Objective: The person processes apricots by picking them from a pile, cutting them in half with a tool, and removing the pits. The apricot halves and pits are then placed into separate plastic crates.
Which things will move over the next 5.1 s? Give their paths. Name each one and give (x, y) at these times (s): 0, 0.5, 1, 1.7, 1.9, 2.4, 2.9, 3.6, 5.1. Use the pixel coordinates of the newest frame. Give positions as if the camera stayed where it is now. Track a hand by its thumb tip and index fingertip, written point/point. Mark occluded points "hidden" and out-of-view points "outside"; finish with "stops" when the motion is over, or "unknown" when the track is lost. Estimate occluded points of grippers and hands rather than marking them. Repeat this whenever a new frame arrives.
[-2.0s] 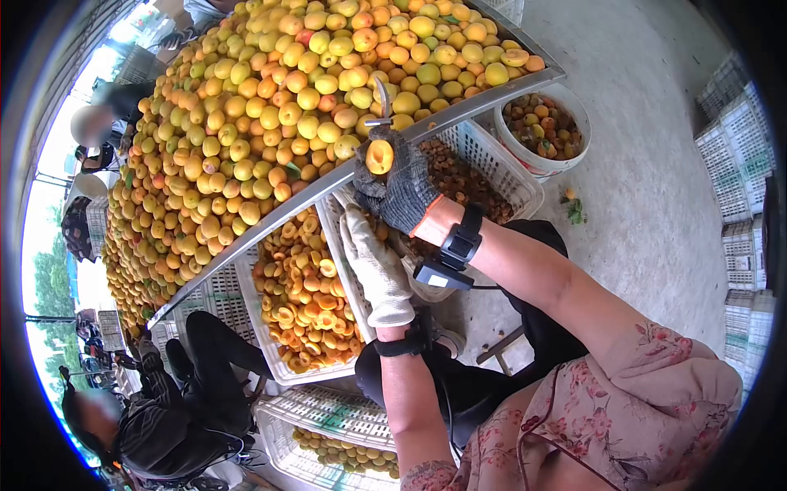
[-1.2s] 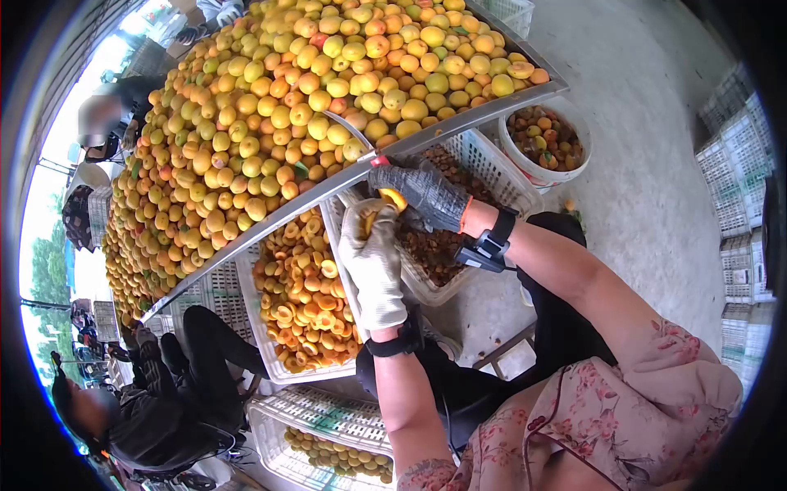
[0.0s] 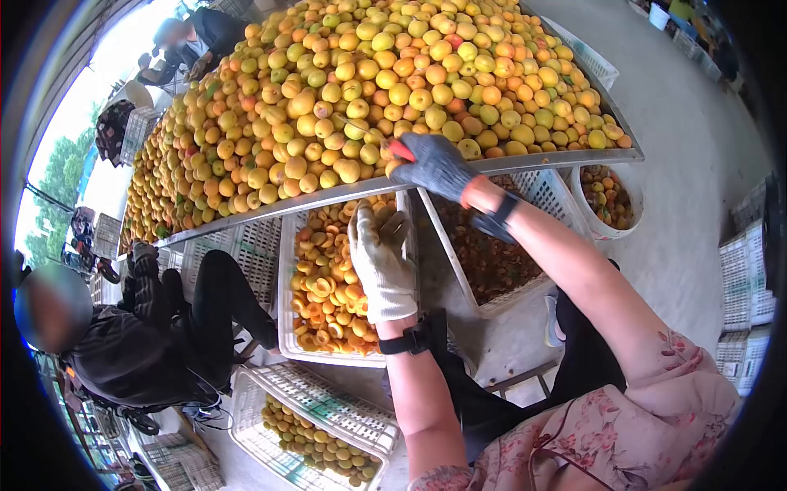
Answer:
curved knife with red handle: (386, 142) (454, 229) (454, 224) (459, 218) (463, 217) (460, 220) (486, 206) (556, 134) (537, 150)
orange apricot: (396, 168) (409, 209) (428, 207) (445, 206) (450, 204) (446, 206) (422, 206) (511, 218) (511, 200)
left hand: (362, 212)/(370, 200) (396, 219)/(404, 195) (417, 211)/(429, 191) (425, 203)/(445, 200) (423, 205)/(448, 204) (431, 203)/(448, 198) (398, 210)/(434, 199) (488, 205)/(515, 209) (524, 210)/(511, 183)
right hand: (394, 171)/(402, 156) (469, 249)/(465, 232) (467, 232)/(457, 234) (469, 225)/(466, 229) (473, 224)/(467, 230) (472, 226)/(466, 227) (493, 223)/(484, 224) (544, 145)/(538, 161) (529, 177)/(535, 189)

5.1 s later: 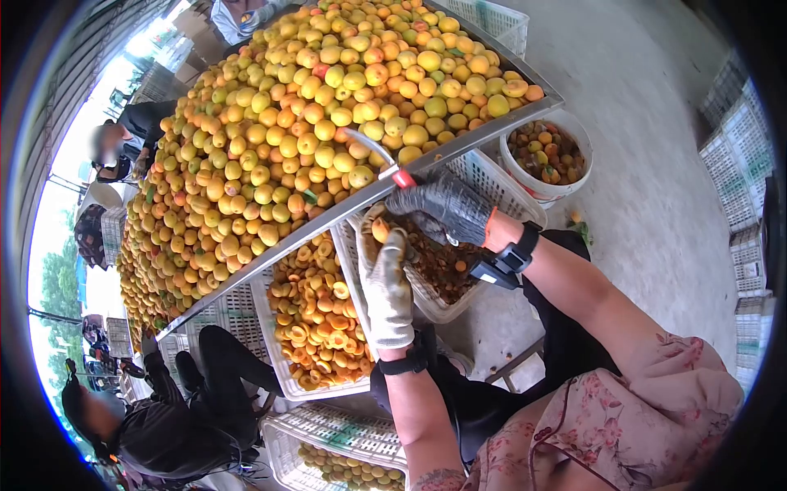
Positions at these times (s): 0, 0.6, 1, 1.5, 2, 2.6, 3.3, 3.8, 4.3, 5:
curved knife with red handle: (392, 168) (382, 207) (389, 217) (438, 254) (450, 271) (322, 242) (345, 132) (332, 242) (361, 286) (284, 173)
orange apricot: (381, 230) (392, 252) (388, 268) hidden hidden hidden hidden hidden hidden hidden
yellow-green apricot: hidden hidden hidden hidden hidden (344, 190) (349, 170) (345, 283) hidden hidden
left hand: (395, 236)/(380, 211) (409, 265)/(384, 229) (401, 281)/(380, 243) (323, 318)/(287, 304) (265, 363)/(258, 344) (272, 332)/(260, 324) (316, 282)/(312, 271) (370, 292)/(347, 272) (308, 457)/(298, 443) (365, 279)/(349, 265)
right hand: (392, 199)/(405, 208) (395, 251)/(395, 234) (394, 257)/(398, 254) (450, 260)/(453, 249) (459, 274)/(456, 268) (336, 259)/(341, 246) (360, 170)/(349, 160) (353, 269)/(351, 266) (381, 308)/(381, 306) (302, 178)/(300, 172)

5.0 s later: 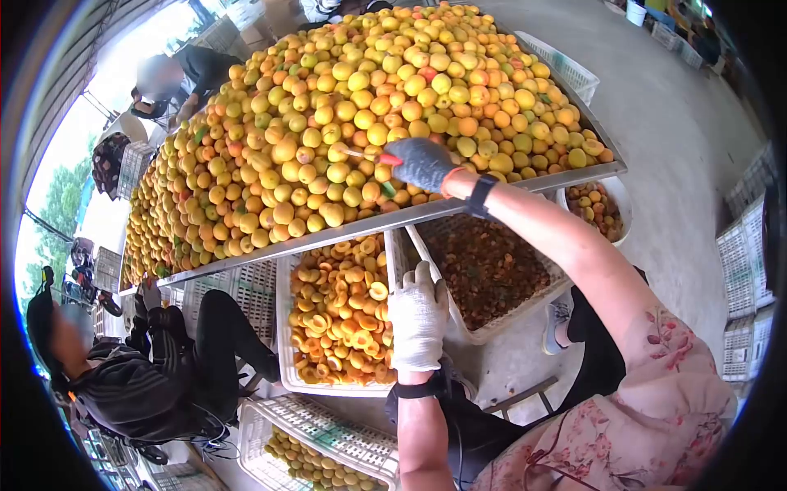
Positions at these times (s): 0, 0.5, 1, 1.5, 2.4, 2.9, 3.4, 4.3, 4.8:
curved knife with red handle: (378, 157) (402, 138) (478, 206) (499, 267) (502, 266) (500, 257) (490, 259) (499, 254) (504, 251)
orange apricot with leaf: hidden (397, 174) (467, 249) (467, 250) (475, 241) (479, 240) (481, 246) (487, 243) (436, 239)
left hand: (439, 283)/(425, 266) (401, 245)/(396, 232) (460, 256)/(453, 232) (455, 257)/(456, 238) (463, 246)/(472, 233) (464, 244)/(474, 230) (470, 244)/(484, 231) (473, 239)/(486, 239) (420, 244)/(441, 237)
right hand: (397, 168)/(393, 162) (409, 176)/(395, 159) (485, 257)/(470, 228) (514, 286)/(510, 268) (514, 272)/(510, 285) (510, 265)/(507, 276) (498, 267)/(492, 275) (510, 258)/(507, 279) (517, 260)/(509, 266)

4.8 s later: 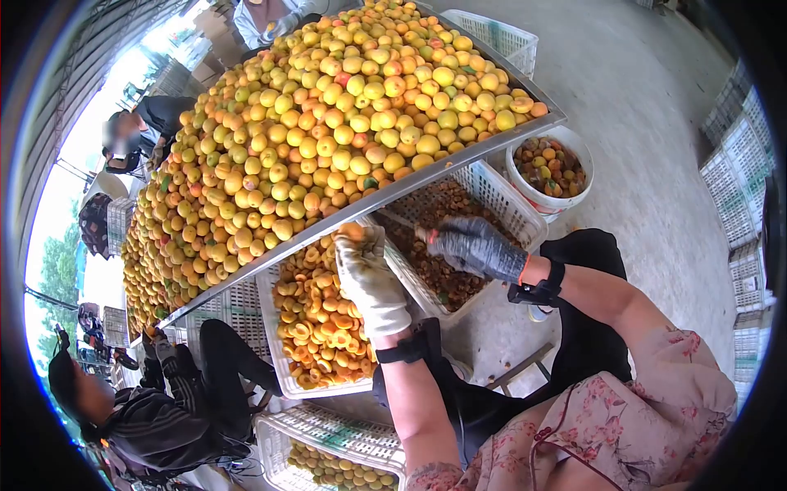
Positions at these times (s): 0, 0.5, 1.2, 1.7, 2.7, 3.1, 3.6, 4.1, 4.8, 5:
curved knife with red handle: (419, 231) (421, 201) (396, 243) (414, 187) (389, 185) (406, 166) (419, 165) (426, 145) (327, 148) (306, 149)
orange apricot with leaf: (352, 233) (417, 237) (406, 251) (398, 260) (388, 266) (393, 255) (393, 259) hidden hidden hidden
left hand: (337, 241)/(358, 230) (423, 235)/(417, 229) (405, 247)/(423, 243) (369, 255)/(406, 245) (362, 259)/(390, 260) (372, 244)/(394, 260) (375, 247)/(390, 253) (392, 235)/(404, 236) (351, 278)/(328, 274) (351, 274)/(330, 270)
right hand: (433, 237)/(430, 244) (416, 220)/(423, 221) (408, 256)/(414, 241) (411, 203)/(402, 206) (367, 210)/(364, 212) (384, 191)/(382, 193) (396, 169)/(406, 193) (408, 159)/(416, 178) (339, 157)/(349, 152) (317, 157)/(327, 151)

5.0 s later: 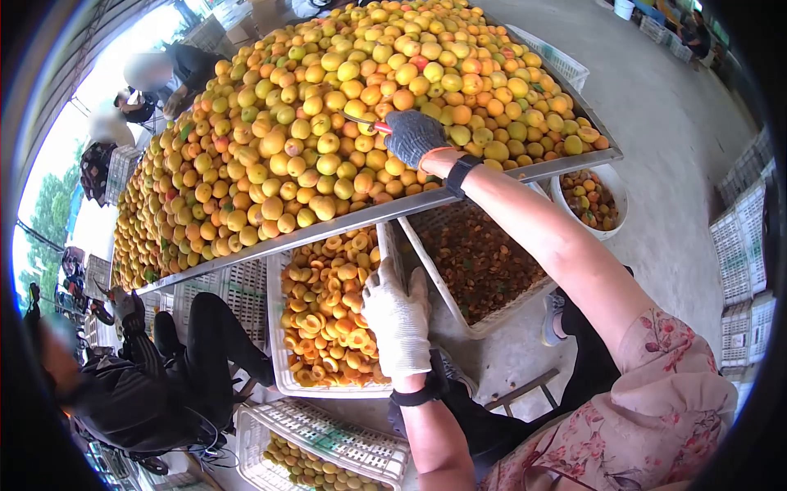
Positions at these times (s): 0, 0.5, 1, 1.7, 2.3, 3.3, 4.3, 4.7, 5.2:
curved knife with red handle: (373, 124) (361, 153) (428, 216) (463, 270) (468, 257) (466, 258) (484, 251) (478, 209) (455, 244)
yellow-orange apricot: hidden (362, 185) (440, 255) (419, 249) (443, 242) (441, 246) (414, 250) (436, 256) (463, 263)
left hand: (413, 272)/(385, 264) (360, 259)/(359, 239) (410, 262)/(433, 250) (398, 259)/(410, 227) (428, 246)/(442, 228) (420, 246)/(436, 235) (400, 255)/(417, 243) (475, 254)/(462, 244) (437, 263)/(461, 260)
right hand: (384, 135)/(395, 132) (366, 186)/(368, 185) (437, 245)/(440, 228) (481, 282)/(473, 287) (483, 270)/(475, 276) (476, 268)/(469, 266) (492, 269)/(484, 260) (483, 228)/(471, 220) (457, 259)/(462, 245)

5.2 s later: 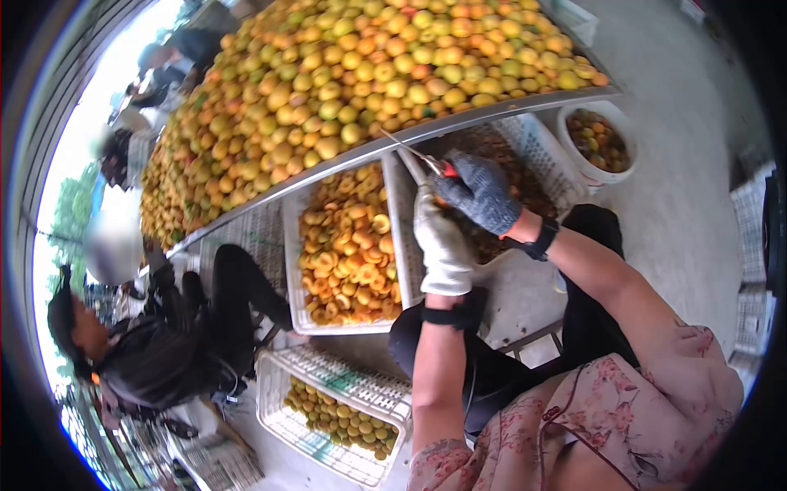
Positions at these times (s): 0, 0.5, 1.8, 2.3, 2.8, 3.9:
curved knife with red handle: (434, 163) (512, 84) (524, 82) (515, 87) (516, 90) (397, 96)
yellow-orange apricot: (443, 181) (468, 188) (481, 180) (475, 183) hidden hidden
left hand: (422, 185)/(444, 181) (442, 177)/(473, 179) (457, 170)/(482, 166) (460, 174)/(473, 169) (473, 160)/(487, 171) (344, 219)/(315, 218)
right hand: (436, 177)/(443, 166) (503, 99)/(493, 117) (491, 106)/(496, 99) (494, 99)/(492, 119) (513, 97)/(505, 116) (395, 114)/(402, 107)

